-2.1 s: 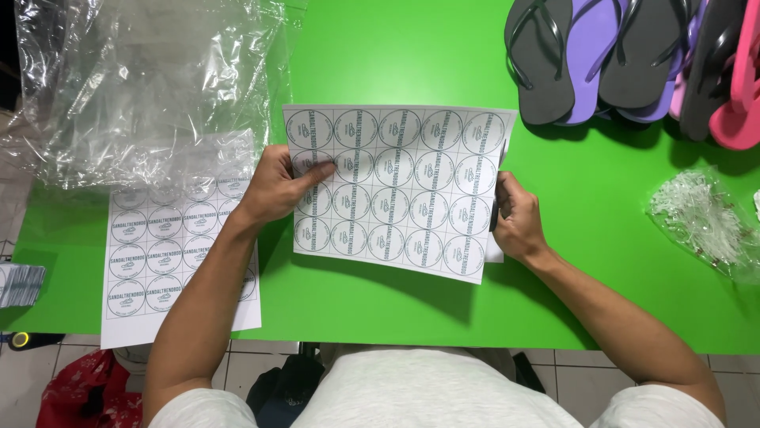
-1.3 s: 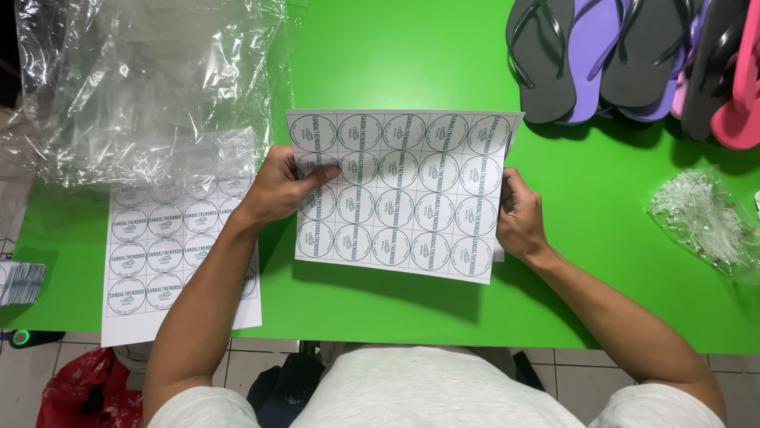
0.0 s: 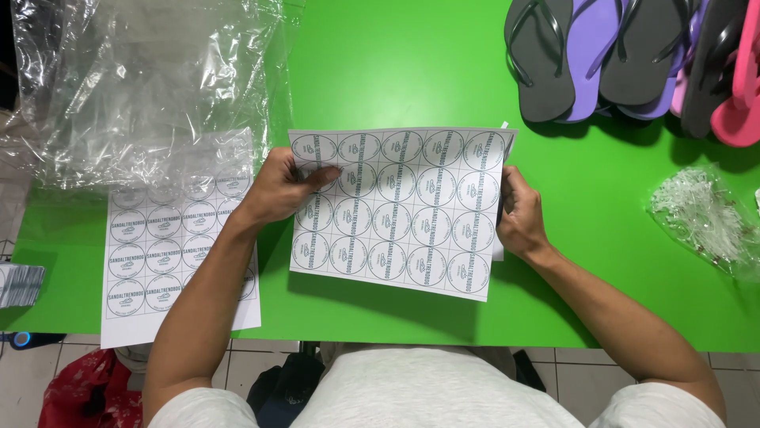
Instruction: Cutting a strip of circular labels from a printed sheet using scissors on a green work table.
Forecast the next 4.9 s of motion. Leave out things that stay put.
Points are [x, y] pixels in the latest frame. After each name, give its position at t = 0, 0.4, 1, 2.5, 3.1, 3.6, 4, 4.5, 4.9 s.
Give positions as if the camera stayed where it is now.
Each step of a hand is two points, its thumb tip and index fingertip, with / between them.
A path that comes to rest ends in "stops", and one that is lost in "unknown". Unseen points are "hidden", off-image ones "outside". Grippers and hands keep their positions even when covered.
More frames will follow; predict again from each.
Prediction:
printed sheet of circular labels: [395, 207] [395, 206] [393, 206] [394, 125] [404, 188] [336, 75] [344, 72] [373, 108] [374, 105]
black-handled scissors: [501, 197] [502, 194] [502, 196] [525, 171] [541, 165] [456, 199] [547, 218] [486, 189] [477, 191]
wide white paper strip: [498, 250] [498, 250] [498, 250] [498, 250] [498, 250] [488, 189] [566, 207] [595, 219] [595, 219]
thin white paper strip: hidden hidden hidden [516, 141] [489, 161] [468, 175] [555, 185] [574, 198] [574, 198]
left hand: [339, 177]/[349, 169] [338, 176]/[349, 164] [337, 176]/[349, 163] [322, 155]/[324, 163] [354, 211]/[359, 207] [308, 140]/[312, 142] [312, 143]/[314, 153] [340, 169]/[341, 163] [338, 165]/[343, 163]
right hand: [479, 192]/[482, 181] [480, 191]/[483, 184] [481, 188]/[483, 183] [492, 181]/[507, 164] [510, 176]/[526, 154] [461, 222]/[453, 186] [546, 249]/[547, 203] [462, 204]/[470, 173] [447, 207]/[463, 182]

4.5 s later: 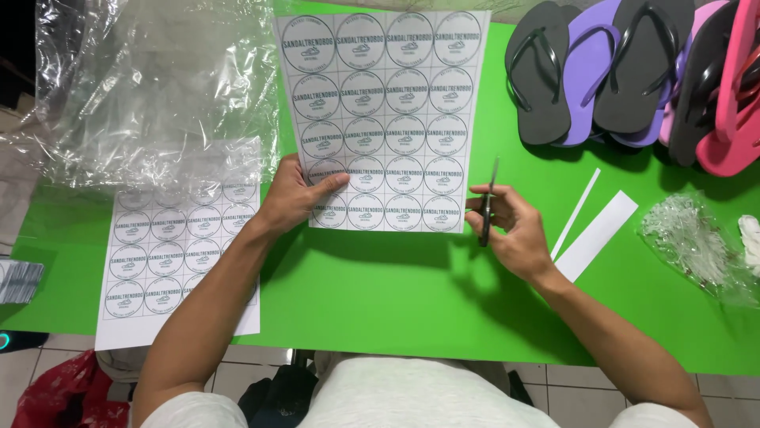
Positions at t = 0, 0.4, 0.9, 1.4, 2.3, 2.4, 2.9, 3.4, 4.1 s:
printed sheet of circular labels: [385, 122] [385, 120] [390, 113] [366, 90] [360, 94] [361, 97] [367, 97] stops
black-handled scissors: [488, 203] [479, 205] [488, 197] [478, 199] [463, 216] stops
left hand: [351, 178]/[351, 173] [349, 174]/[353, 173] [352, 180]/[354, 180] [333, 158]/[336, 158] [329, 159]/[330, 168] [331, 159]/[333, 167] [333, 159]/[336, 165] [335, 162]/[337, 168] [335, 160]/[335, 171]
right hand: [465, 217]/[473, 188] [450, 220]/[466, 196] [459, 210]/[474, 193] [459, 213]/[467, 196] [449, 230]/[445, 214] stops

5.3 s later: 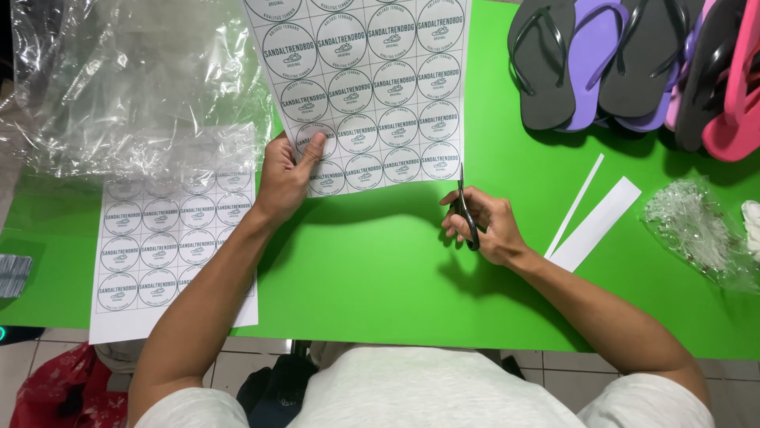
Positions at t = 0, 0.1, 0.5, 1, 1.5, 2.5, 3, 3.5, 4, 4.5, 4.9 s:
printed sheet of circular labels: [370, 81] [371, 73] [375, 68] [378, 63] [373, 61] [390, 75] [374, 74] [371, 55] [385, 66] [390, 73] [390, 73]
black-handled scissors: [463, 206] [463, 202] [463, 205] [471, 221] stops
left hand: [317, 145]/[324, 162] [323, 142]/[330, 158] [339, 155]/[334, 148] [334, 152]/[331, 153] [340, 134]/[336, 135] [361, 164]/[347, 148] [338, 151]/[335, 145] [340, 156]/[335, 162] [352, 158]/[347, 155] stops
right hand: [450, 219]/[443, 204] [449, 217]/[443, 202] [451, 218]/[445, 204] [457, 230]/[449, 223] stops

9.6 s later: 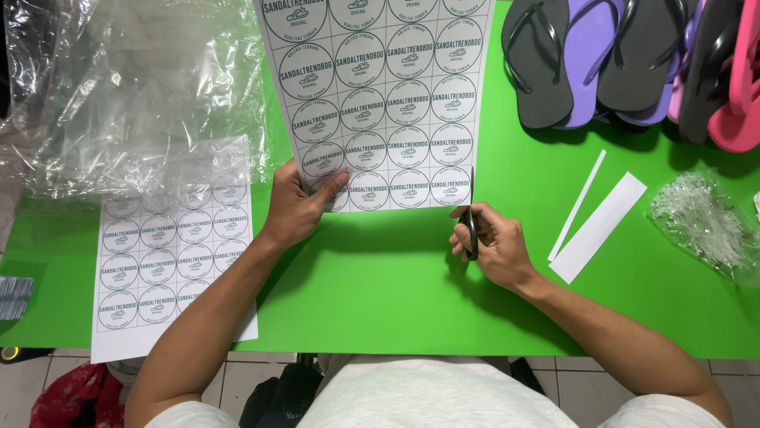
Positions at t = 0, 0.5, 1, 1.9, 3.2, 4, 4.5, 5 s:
printed sheet of circular labels: [385, 88] [392, 93] [397, 98] [396, 96] [379, 114] [393, 126] [391, 123] [391, 119]
left hand: [348, 173]/[344, 167] [355, 182]/[350, 174] [355, 187]/[356, 176] [356, 186]/[356, 175] [337, 170]/[336, 167] [348, 177]/[348, 181] [348, 174]/[351, 175] [345, 181]/[349, 181]

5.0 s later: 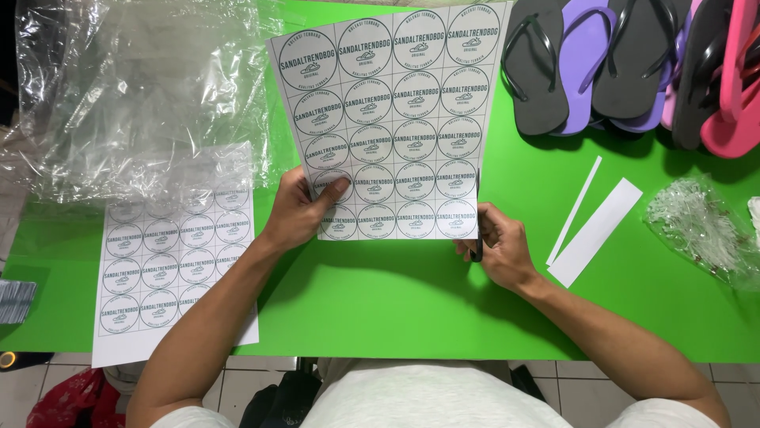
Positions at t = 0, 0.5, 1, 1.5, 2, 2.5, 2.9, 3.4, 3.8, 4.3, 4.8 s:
printed sheet of circular labels: [392, 126] [392, 127] [393, 129] [395, 135] [392, 137] [395, 145] [399, 154] [399, 149] [398, 145] [398, 142] [402, 155]
left hand: [347, 186]/[351, 186] [346, 185]/[350, 184] [350, 182]/[354, 184] [345, 185]/[350, 186] [337, 184]/[342, 188] [340, 186]/[344, 194] stops

